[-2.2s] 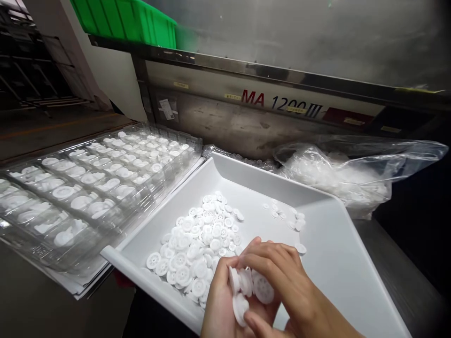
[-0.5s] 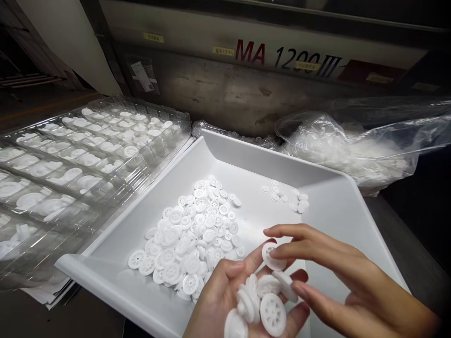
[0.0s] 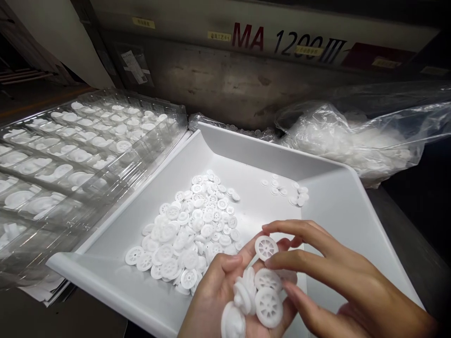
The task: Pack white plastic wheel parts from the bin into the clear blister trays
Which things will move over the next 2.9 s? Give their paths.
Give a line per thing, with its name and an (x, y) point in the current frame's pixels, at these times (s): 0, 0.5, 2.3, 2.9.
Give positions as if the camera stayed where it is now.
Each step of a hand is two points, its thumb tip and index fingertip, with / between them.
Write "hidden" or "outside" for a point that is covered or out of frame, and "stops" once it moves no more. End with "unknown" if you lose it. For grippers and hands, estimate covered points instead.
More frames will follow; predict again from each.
handful of white plastic wheels: (256, 291) (256, 297) (257, 275) (251, 284)
left hand: (247, 250)/(269, 224) (252, 253)/(271, 226) (232, 255)/(254, 229) (234, 254)/(251, 233)
right hand: (289, 281)/(268, 273) (283, 271)/(274, 285) (286, 93)/(290, 82) (273, 270)/(275, 243)

